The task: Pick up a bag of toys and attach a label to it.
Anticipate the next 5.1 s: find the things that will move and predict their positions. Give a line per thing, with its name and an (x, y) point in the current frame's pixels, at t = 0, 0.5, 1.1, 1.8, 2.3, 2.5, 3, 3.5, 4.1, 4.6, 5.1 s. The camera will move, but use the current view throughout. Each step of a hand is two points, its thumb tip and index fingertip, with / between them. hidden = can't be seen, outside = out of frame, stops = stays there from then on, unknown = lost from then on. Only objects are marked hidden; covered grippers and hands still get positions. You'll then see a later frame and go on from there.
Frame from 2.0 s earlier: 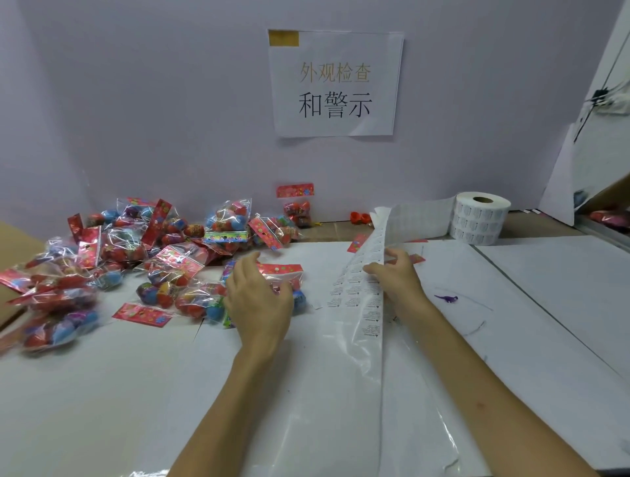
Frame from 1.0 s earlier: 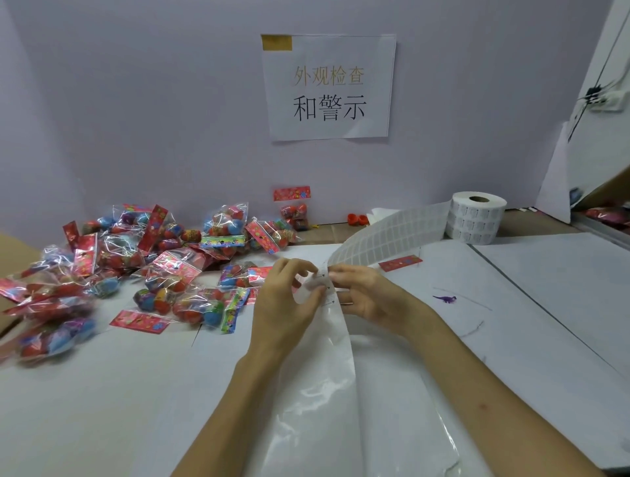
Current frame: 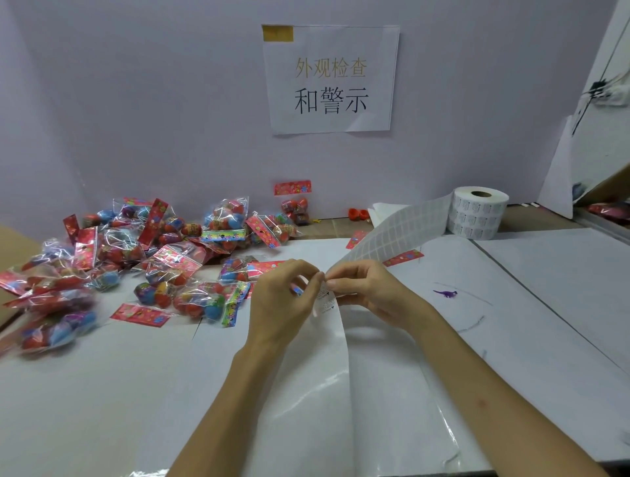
white label backing strip: (323, 298) (324, 299) (323, 302) (333, 297) (333, 314) stops
bag of red, blue and purple toy eggs: (259, 274) (259, 274) (259, 274) (259, 274) (259, 274) (259, 274) (259, 274) (259, 274) (276, 288) (275, 265) (266, 253)
small white printed label: hidden hidden hidden (296, 252) (312, 258) (319, 263) (312, 261) (321, 268) (324, 268) (322, 263) (304, 257)
left hand: (320, 275)/(319, 276) (327, 279)/(321, 276) (318, 278)/(318, 274) (288, 253)/(288, 246) (306, 269)/(304, 248) (315, 274)/(311, 253) (297, 269)/(302, 249) (273, 284)/(278, 255) (286, 283)/(243, 274) (287, 273)/(274, 267) (284, 256)/(274, 250)
right hand: (326, 283)/(318, 283) (327, 278)/(318, 277) (325, 281)/(317, 279) (347, 267)/(346, 268) (331, 258)/(328, 256) (328, 262)/(329, 263) (323, 265)/(326, 256) (327, 268)/(329, 270) (334, 271)/(331, 268) (334, 270)/(328, 265) (325, 274)/(308, 263)

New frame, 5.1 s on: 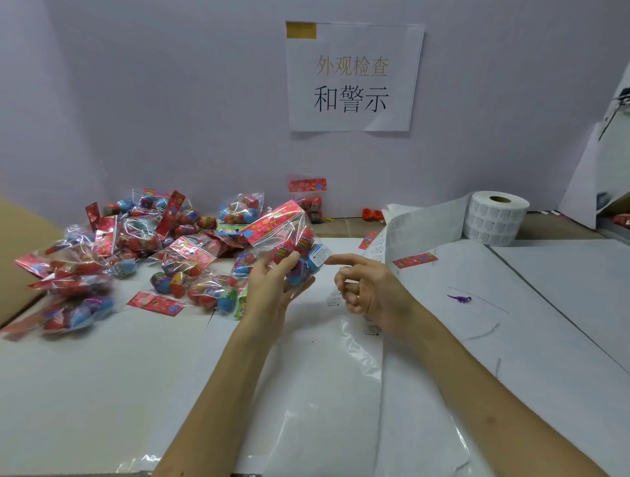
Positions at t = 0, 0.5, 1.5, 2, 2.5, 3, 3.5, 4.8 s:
bag of red, blue and purple toy eggs: (287, 247) (286, 248) (279, 249) (294, 247) (311, 253) (310, 255) (312, 257) (315, 260)
small white printed label: (319, 255) (317, 257) (307, 261) (320, 262) (335, 269) stops
left hand: (299, 253)/(288, 246) (304, 253)/(285, 246) (300, 258)/(273, 247) (315, 263)/(292, 247) (327, 269)/(312, 251) (325, 267)/(309, 253) (334, 281)/(310, 254) (335, 272)/(318, 254)
right hand: (339, 273)/(322, 261) (336, 273)/(320, 261) (332, 279)/(315, 264) (330, 264)/(327, 254) (342, 256)/(330, 266) (336, 260)/(328, 266) (340, 258)/(329, 268) (334, 266)/(331, 272)

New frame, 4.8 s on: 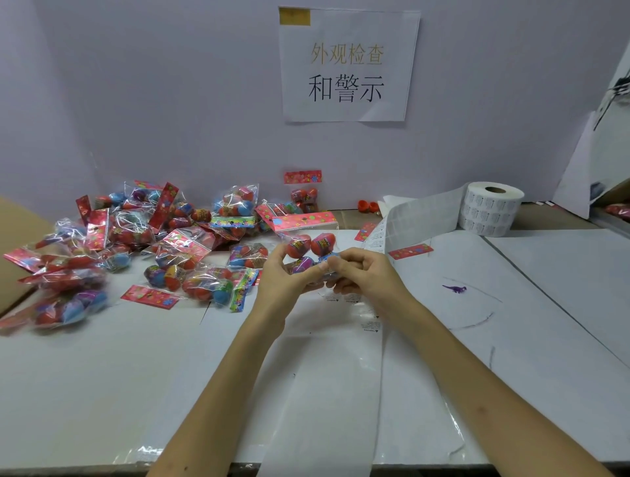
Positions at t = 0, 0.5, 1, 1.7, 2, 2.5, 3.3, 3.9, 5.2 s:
bag of red, blue and purple toy eggs: (310, 251) (308, 250) (311, 251) (320, 256) (323, 260) (331, 275) (347, 274) hidden hidden
small white printed label: (329, 263) (327, 266) (327, 267) (335, 282) (335, 291) (334, 309) (336, 304) hidden hidden
left hand: (330, 263)/(314, 245) (322, 262)/(308, 246) (325, 264)/(313, 246) (321, 252)/(321, 248) (319, 260)/(322, 254) (319, 265)/(329, 270) unknown
right hand: (329, 257)/(326, 263) (326, 265)/(324, 262) (327, 256)/(326, 266) (331, 263)/(334, 272) (331, 252)/(329, 251) (335, 270)/(331, 255) (372, 251)/(363, 247) (544, 220)/(532, 217) (295, 230)/(280, 220)

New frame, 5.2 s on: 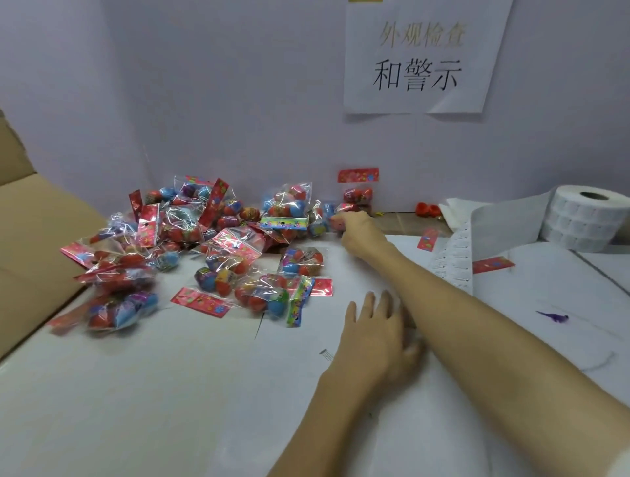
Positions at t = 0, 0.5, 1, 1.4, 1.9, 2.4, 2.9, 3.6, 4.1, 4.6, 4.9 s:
bag of red, orange and teal toy eggs: (340, 219) (459, 233) (426, 286) (428, 291) (421, 295) (416, 301) (413, 299) (431, 275) (403, 269) (415, 269) (391, 258)
left hand: (415, 337)/(405, 297) (419, 334)/(406, 294) (410, 272)/(409, 275) (432, 301)/(419, 290) (419, 287)/(411, 291) (403, 280)/(404, 289) (396, 276)/(404, 280) (426, 303)/(414, 283) (401, 264)/(398, 271) (395, 263)/(384, 266) (411, 272)/(394, 258)
right hand: (349, 235)/(333, 222) (471, 233)/(468, 222) (431, 268)/(427, 271) (434, 258)/(424, 268) (422, 277)/(426, 281) (418, 280)/(421, 279) (413, 287)/(413, 294) (433, 261)/(424, 268) (418, 287)/(412, 279) (426, 268)/(422, 271) (426, 274)/(413, 261)

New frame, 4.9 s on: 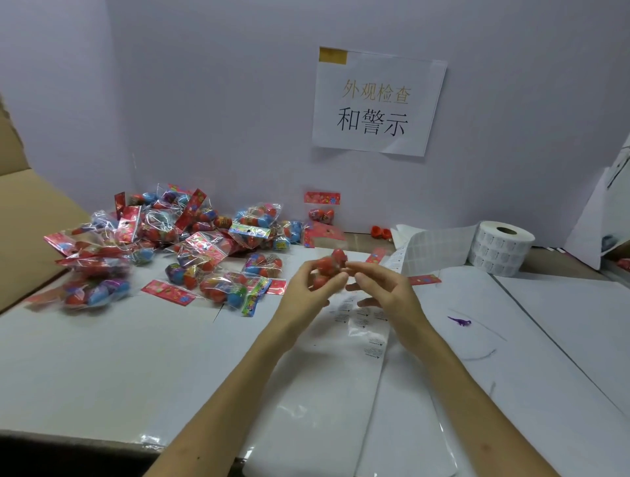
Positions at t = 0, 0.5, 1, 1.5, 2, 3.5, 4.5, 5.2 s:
white label backing strip: (362, 324) (362, 324) (362, 324) (362, 316) (357, 304) (350, 305) (362, 318) (362, 318)
bag of red, orange and teal toy eggs: (328, 261) (336, 265) (326, 282) (304, 288) (282, 278) (282, 278) (282, 278) (302, 289)
left hand: (344, 273)/(335, 263) (334, 275)/(324, 265) (338, 283)/(321, 269) (314, 283)/(270, 249) (349, 295)/(344, 281) (331, 269)/(333, 271) (333, 283)/(337, 245) (291, 284)/(271, 263)
right hand: (355, 276)/(347, 265) (350, 281)/(347, 270) (365, 279)/(358, 271) (377, 284)/(387, 270) (358, 293)/(343, 280) (356, 307)/(335, 293) (364, 269)/(365, 262) (356, 279)/(352, 277)

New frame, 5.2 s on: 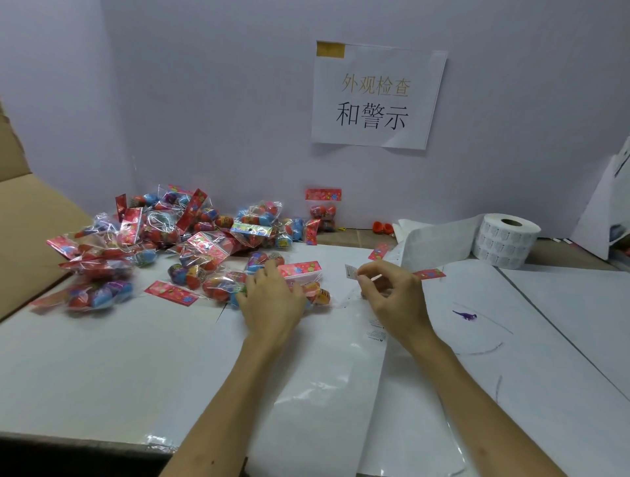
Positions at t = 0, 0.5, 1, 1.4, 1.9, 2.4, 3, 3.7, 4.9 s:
bag of red, orange and teal toy eggs: (304, 286) (312, 283) (334, 264) (338, 260) (316, 254) (309, 253) (309, 248) (309, 247) (331, 267)
small white printed label: (351, 272) (348, 276) (373, 249) (376, 236) (359, 246) (341, 260) (337, 264) (334, 265) (348, 288)
left hand: (293, 282)/(273, 262) (308, 282)/(280, 261) (326, 272)/(304, 253) (350, 269)/(335, 258) (322, 268)/(321, 264) (319, 265)/(319, 260) (326, 271)/(310, 251) (330, 272)/(311, 252) (347, 283)/(335, 269)
right hand: (359, 275)/(355, 273) (360, 286)/(351, 279) (360, 266)/(369, 251) (346, 279)/(373, 239) (368, 269)/(356, 253) (364, 273)/(343, 264) (354, 281)/(340, 269) (352, 296)/(342, 267) (349, 277)/(341, 281)

